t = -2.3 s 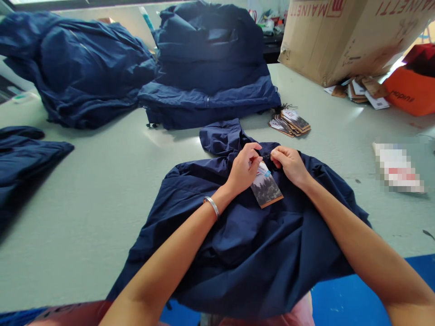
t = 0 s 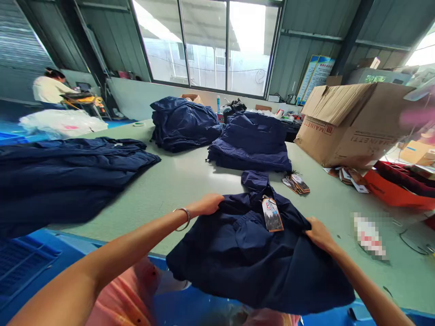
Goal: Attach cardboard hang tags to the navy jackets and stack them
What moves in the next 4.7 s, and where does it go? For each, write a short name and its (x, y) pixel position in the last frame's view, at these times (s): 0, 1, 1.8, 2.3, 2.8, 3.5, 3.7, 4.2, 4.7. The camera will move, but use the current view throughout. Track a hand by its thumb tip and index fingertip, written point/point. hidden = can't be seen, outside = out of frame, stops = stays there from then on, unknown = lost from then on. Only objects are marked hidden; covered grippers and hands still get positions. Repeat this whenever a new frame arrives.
navy hooded jacket: (258, 249) (247, 137) (251, 143) stops
navy hooded jacket: (65, 172) (65, 172) (65, 172) (44, 179) (86, 197) (259, 246) (260, 253) (264, 252) (265, 243)
right hand: (305, 234)/(299, 229) (276, 123)/(273, 119) (231, 177)/(227, 179) (186, 185)/(182, 187) (177, 173)/(183, 172) (298, 214)/(297, 204) (291, 205)/(289, 194) (277, 196)/(272, 192) (267, 191)/(268, 191)

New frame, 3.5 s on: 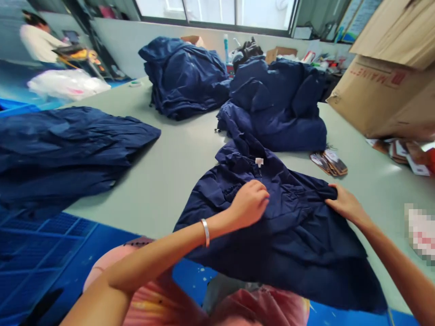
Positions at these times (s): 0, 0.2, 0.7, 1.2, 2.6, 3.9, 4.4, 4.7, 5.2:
navy hooded jacket: (279, 231) (278, 235) (282, 232) (284, 223) (289, 224) (279, 199) stops
cardboard hang tag with forest print: hidden hidden hidden hidden hidden (330, 160) (337, 167) (342, 170) (351, 172)
bunch of stringed cardboard hang tags: (329, 163) (329, 163) (329, 163) (329, 163) (329, 163) (318, 156) (321, 158) (324, 158) (328, 160)
left hand: (268, 201)/(270, 203) (260, 180)/(262, 177) (282, 173)/(285, 165) (280, 175)/(288, 170) (286, 170)/(287, 171) (326, 180)/(329, 167) (328, 181)/(332, 172) stops
right hand: (328, 199)/(327, 186) (323, 191)/(321, 177) (303, 176)/(296, 171) (291, 170)/(291, 170) (292, 182)/(292, 175) (335, 166)/(333, 164) (336, 170)/(338, 170) (340, 172)/(345, 171) (349, 174)/(353, 171)

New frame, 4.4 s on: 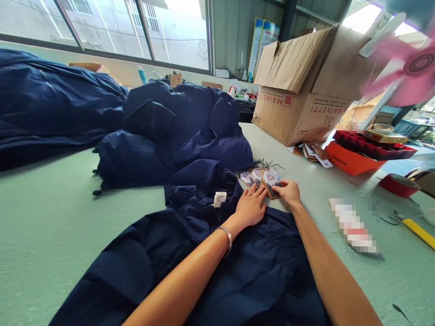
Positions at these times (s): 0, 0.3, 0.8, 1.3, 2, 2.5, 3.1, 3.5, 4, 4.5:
navy hooded jacket: (194, 272) (194, 272) (194, 272) (194, 272) (194, 272) (194, 272) (194, 272) (194, 272) (221, 300) (220, 303)
cardboard hang tag with forest print: (273, 183) (278, 184) (286, 185) (271, 176) (218, 247) (228, 261) (227, 261) (227, 262) (225, 249) (223, 255)
bunch of stringed cardboard hang tags: (254, 178) (256, 178) (260, 179) (260, 186) stops
left hand: (267, 204)/(269, 190) (266, 204)/(270, 192) (266, 204)/(270, 192) (252, 181)/(249, 174) (219, 220)/(218, 222) (231, 232)/(226, 238) (230, 232)/(224, 239) (232, 232)/(226, 242) (210, 214)/(216, 208) (211, 220)/(216, 214)
right hand: (272, 187)/(275, 185) (277, 187)/(281, 184) (284, 187)/(286, 183) (271, 179)/(271, 173) (216, 226)/(218, 220) (216, 212)/(221, 203) (219, 202)/(224, 200) (217, 204)/(224, 198) (221, 202)/(228, 201) (215, 210)/(218, 207)

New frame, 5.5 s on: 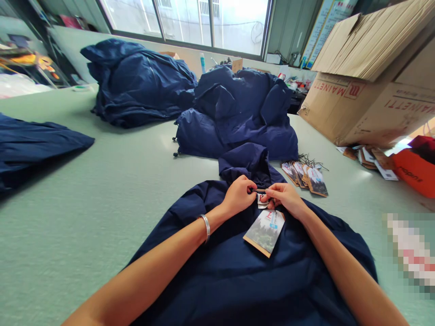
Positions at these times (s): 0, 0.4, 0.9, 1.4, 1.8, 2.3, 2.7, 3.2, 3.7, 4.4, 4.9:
navy hooded jacket: (257, 263) (257, 262) (257, 262) (257, 262) (257, 262) (256, 267) (249, 266) (251, 257) stops
cardboard hang tag with forest print: (264, 231) (264, 232) (263, 232) (264, 232) (265, 230) (267, 218) (266, 220) (266, 217) (279, 217) (258, 210) (255, 206)
left hand: (252, 192)/(257, 191) (254, 187)/(254, 190) (253, 183)/(255, 190) (252, 189)/(255, 194) (252, 182)/(253, 188) (264, 177)/(266, 179) (268, 176)/(274, 172) (268, 182)/(271, 184) (291, 210)/(277, 179) (263, 212)/(268, 174) (276, 187)/(276, 170)
right hand: (264, 191)/(267, 195) (268, 198)/(272, 197) (261, 195)/(265, 197) (258, 194)/(264, 197) (261, 187)/(263, 197) (263, 182)/(261, 180) (272, 182)/(272, 184) (276, 179)/(279, 189) (284, 175)/(284, 180) stops

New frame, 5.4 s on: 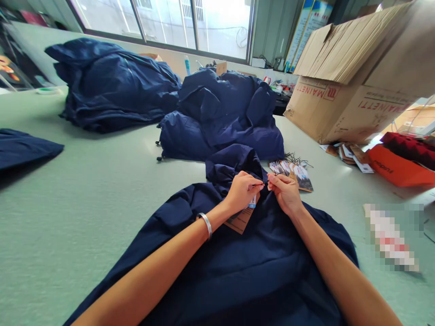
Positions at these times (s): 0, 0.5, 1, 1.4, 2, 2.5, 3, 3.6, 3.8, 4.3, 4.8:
right hand: (269, 176)/(271, 183) (272, 175)/(272, 174) (272, 177)/(274, 181) (272, 176)/(275, 182) (272, 177)/(275, 182) (271, 178)/(274, 180) (274, 179)/(274, 171) (271, 179)/(270, 177) (266, 183)/(264, 184) (266, 199)/(267, 202) (273, 180)/(271, 184)

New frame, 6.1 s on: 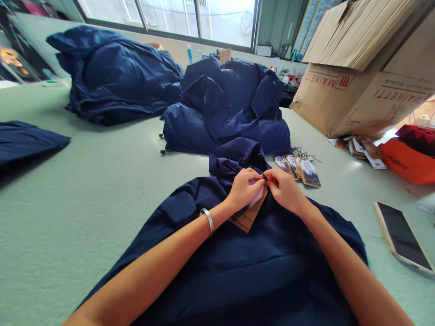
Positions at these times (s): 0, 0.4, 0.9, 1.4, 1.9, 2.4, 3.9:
right hand: (269, 182)/(262, 180) (270, 182)/(261, 181) (266, 179)/(270, 176) (265, 180)/(264, 182) stops

